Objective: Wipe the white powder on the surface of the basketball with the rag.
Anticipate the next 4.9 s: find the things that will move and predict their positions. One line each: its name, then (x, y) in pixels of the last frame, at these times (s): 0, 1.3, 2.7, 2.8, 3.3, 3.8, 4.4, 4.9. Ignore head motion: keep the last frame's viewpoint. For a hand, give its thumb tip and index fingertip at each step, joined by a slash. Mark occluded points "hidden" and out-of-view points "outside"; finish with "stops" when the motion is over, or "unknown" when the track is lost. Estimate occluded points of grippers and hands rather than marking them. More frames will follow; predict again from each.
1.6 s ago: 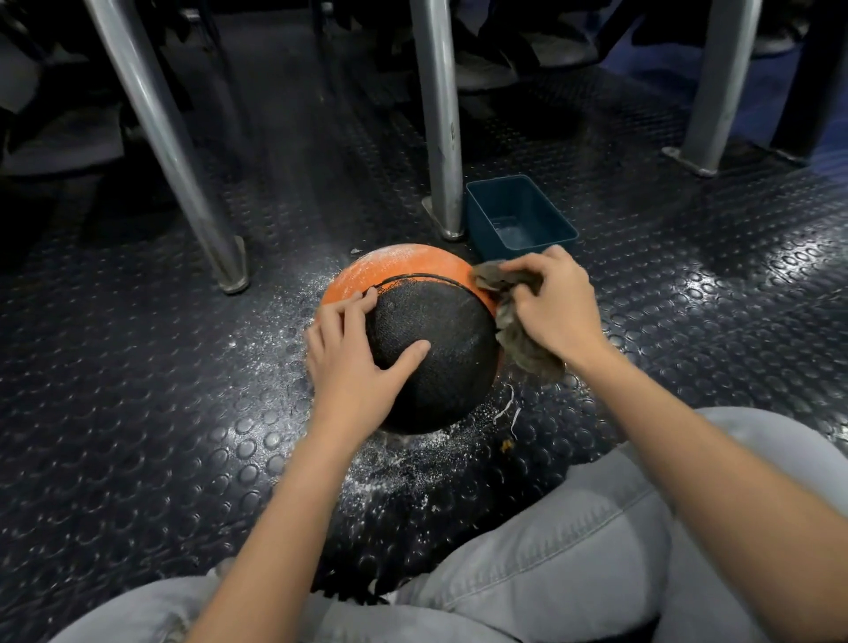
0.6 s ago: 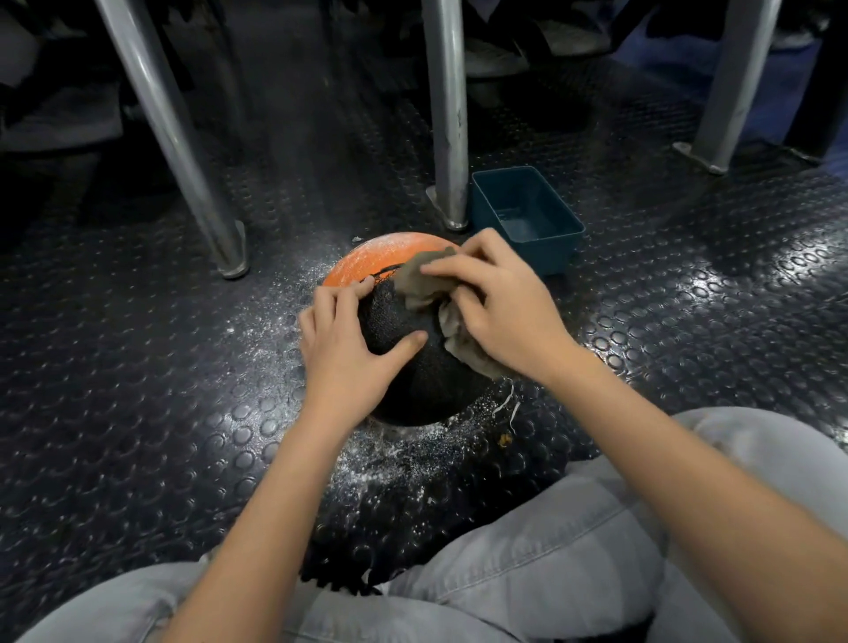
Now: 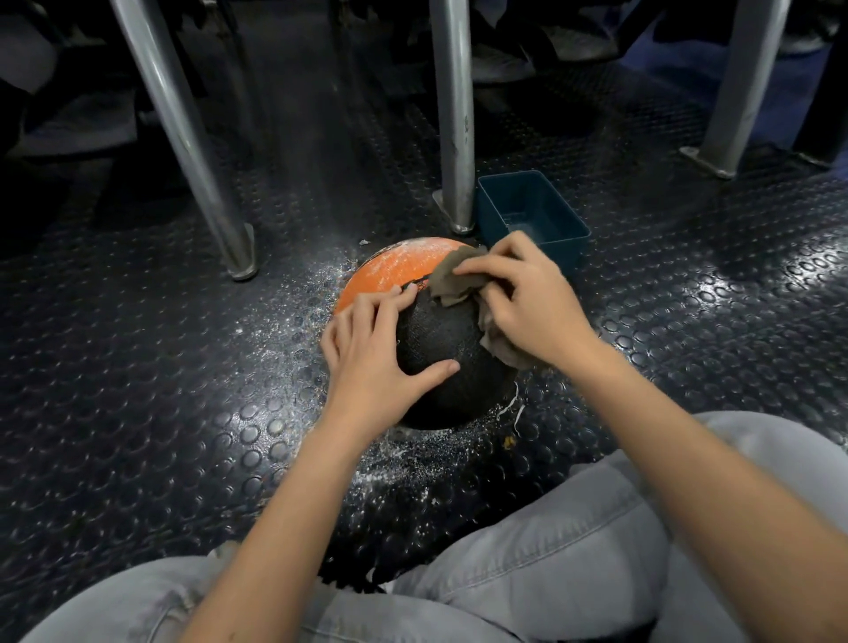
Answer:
gray-brown rag: (478, 300) (435, 302) (476, 315) (434, 324) (441, 329) (446, 337) (511, 317) (455, 343)
left hand: (459, 356)/(413, 278) (446, 364)/(402, 288) (428, 350)/(373, 283) (420, 353)/(367, 285) (426, 354)/(364, 284) (422, 351)/(364, 285) (432, 388)/(399, 289) (434, 399)/(400, 282)
right hand: (486, 276)/(454, 264) (459, 310)/(434, 307) (488, 298)/(462, 286) (448, 345)/(420, 337) (460, 357)/(435, 345) (463, 354)/(440, 341) (511, 282)/(484, 266) (457, 329)/(436, 317)

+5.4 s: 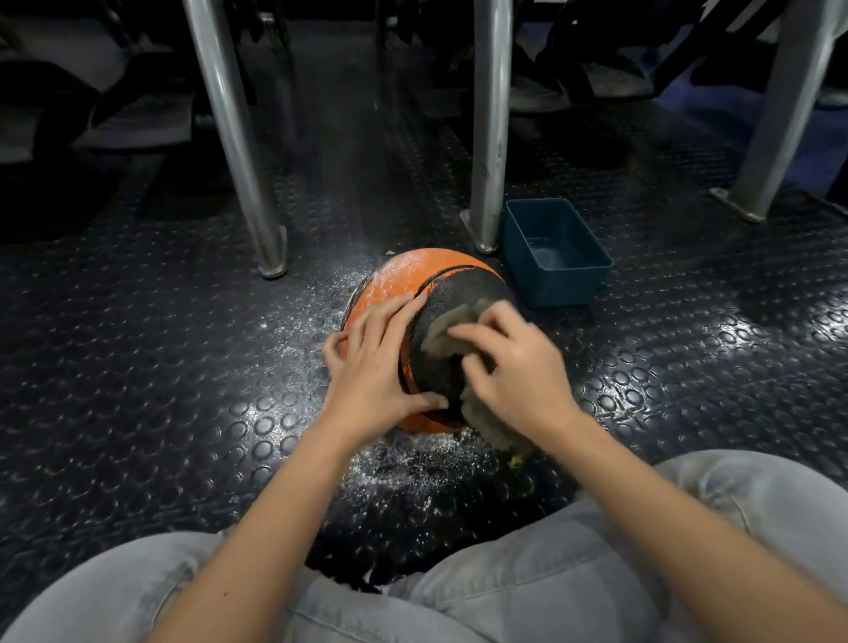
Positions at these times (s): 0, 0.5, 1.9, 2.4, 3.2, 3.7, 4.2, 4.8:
gray-brown rag: (466, 367) (463, 365) (465, 330) (485, 327) (513, 341) (507, 343) (497, 348) (499, 347)
right hand: (469, 347)/(452, 332) (463, 349)/(446, 334) (475, 339)/(454, 326) (493, 308)/(469, 297) (518, 289)/(492, 277) (513, 301)/(492, 287) (504, 309)/(482, 294) (507, 314)/(487, 298)

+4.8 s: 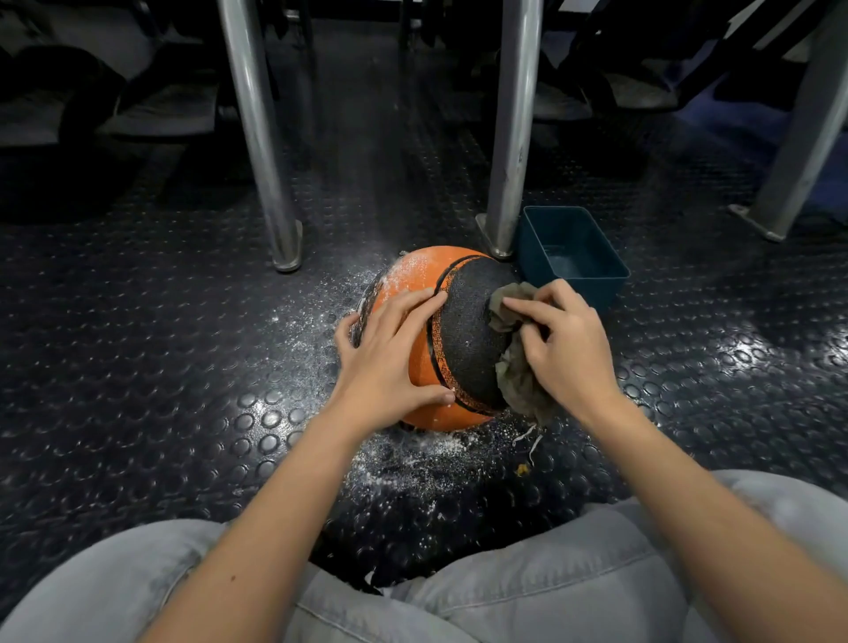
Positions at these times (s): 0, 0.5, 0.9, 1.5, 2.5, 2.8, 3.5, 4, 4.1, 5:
orange and black basketball: (447, 338) (449, 341) (445, 340) (447, 341) (443, 335) (451, 337) (456, 350) stops
gray-brown rag: (514, 353) (504, 360) (485, 364) (491, 376) (493, 287) (533, 314) (518, 333) (518, 333) (542, 332) (472, 333)
left hand: (461, 397)/(445, 284) (465, 400)/(448, 291) (464, 397)/(446, 290) (464, 400)/(444, 292) (460, 384)/(436, 284) (469, 398)/(450, 297) (484, 395)/(455, 280) (485, 397)/(455, 283) (492, 399)/(462, 283) (498, 389)/(449, 280)
right hand: (525, 320)/(504, 303) (515, 332)/(497, 312) (495, 335)/(476, 319) (500, 353)/(480, 336) (506, 303)/(483, 287) (533, 272)/(502, 257) (525, 292)/(495, 284) (524, 289)/(490, 287) (546, 287)/(508, 269) (485, 330)/(455, 324)

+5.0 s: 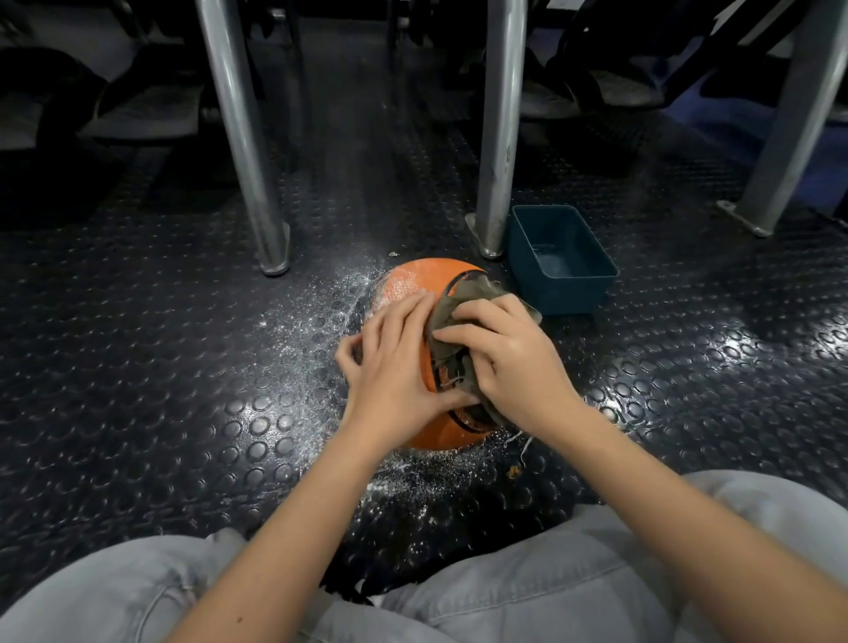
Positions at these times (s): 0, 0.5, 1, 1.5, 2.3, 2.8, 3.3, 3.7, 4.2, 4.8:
orange and black basketball: (443, 354) (438, 350) (444, 349) (441, 346) (438, 345) (435, 347) (439, 341) (420, 357) (436, 370) (438, 377)
gray-brown rag: (458, 337) (499, 349) (517, 349) (504, 353) (467, 371) (524, 328) (524, 336) (539, 333) (528, 346) (537, 358)
left hand: (486, 393)/(435, 283) (461, 399)/(432, 276) (466, 404)/(438, 276) (466, 395)/(434, 273) (459, 385)/(420, 274) (447, 395)/(414, 279) (438, 368)/(431, 289) (416, 331)/(379, 282) (443, 355)/(426, 286) (400, 343)/(367, 355)
right hand: (471, 333)/(441, 328) (515, 312)/(483, 295) (532, 310)/(500, 289) (523, 312)/(497, 291) (487, 345)/(459, 321) (525, 276)/(526, 237) (529, 298)/(514, 281) (531, 281)/(518, 261) (535, 302)/(511, 283) (533, 310)/(523, 319)

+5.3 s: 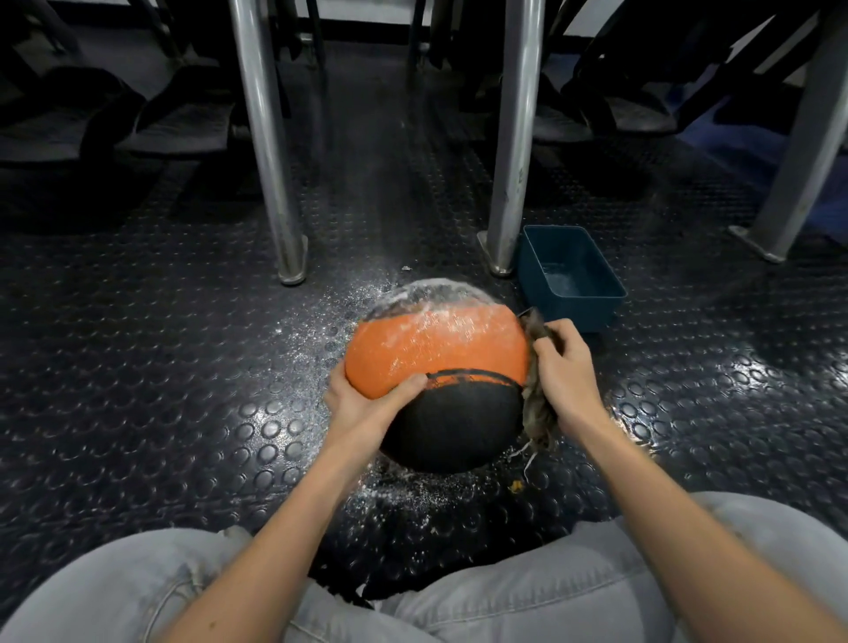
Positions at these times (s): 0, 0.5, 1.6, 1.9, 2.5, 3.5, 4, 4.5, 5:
gray-brown rag: (537, 382) (531, 386) (496, 402) (508, 407) (498, 414) (515, 398) (519, 400) (518, 399) (491, 364)
left hand: (434, 375)/(354, 344) (454, 397)/(414, 322) (463, 397)/(417, 330) (470, 400)/(423, 327) (462, 405)/(425, 331) (469, 407)/(433, 329) (469, 404)/(434, 327) (462, 402)/(436, 321) (475, 391)/(435, 301)
right hand: (540, 338)/(531, 339) (523, 326)/(510, 326) (491, 350)/(477, 341) (508, 341)/(495, 329) (489, 349)/(477, 338) (510, 325)/(499, 319) (519, 329)/(508, 324) (512, 336)/(506, 332) (489, 348)/(482, 325)

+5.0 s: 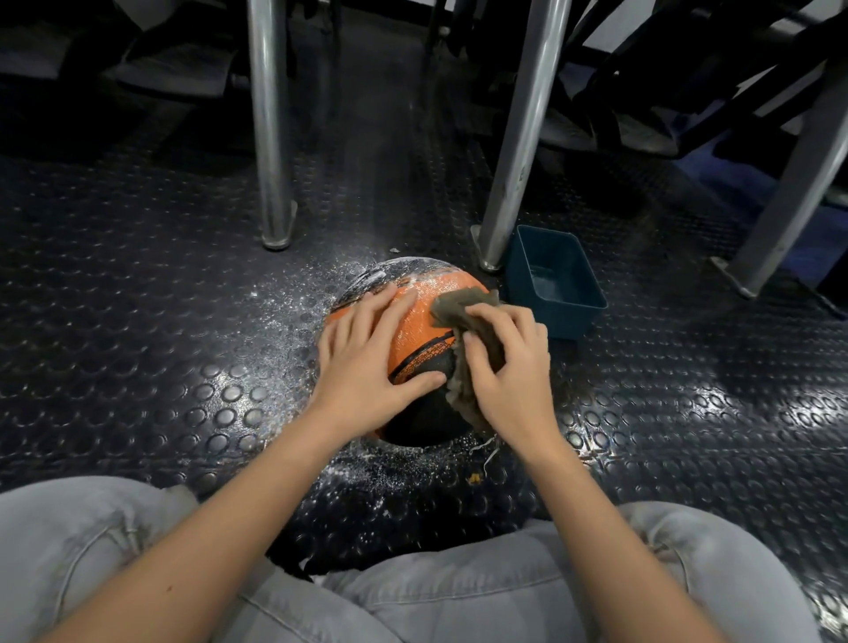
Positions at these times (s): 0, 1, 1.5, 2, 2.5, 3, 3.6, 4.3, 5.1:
orange and black basketball: (415, 351) (415, 369) (409, 365) (407, 355) (405, 354) (406, 351) (415, 356) (415, 351) (410, 350)
gray-brown rag: (466, 353) (513, 373) (496, 379) (491, 381) (499, 381) (505, 387) (474, 340) (478, 372) (440, 388)
left hand: (446, 376)/(418, 281) (462, 417)/(446, 337) (449, 419)/(439, 326) (452, 401)/(429, 314) (439, 389)/(435, 298) (444, 406)/(439, 300) (436, 419)/(435, 298) (436, 415)/(427, 296) (431, 403)/(423, 295)
right hand: (467, 336)/(463, 312) (526, 326)/(519, 306) (513, 334)/(505, 314) (508, 330)/(500, 308) (511, 330)/(499, 306) (517, 332)/(503, 312) (482, 339)/(469, 322) (487, 324)/(474, 309) (443, 373)/(424, 358)

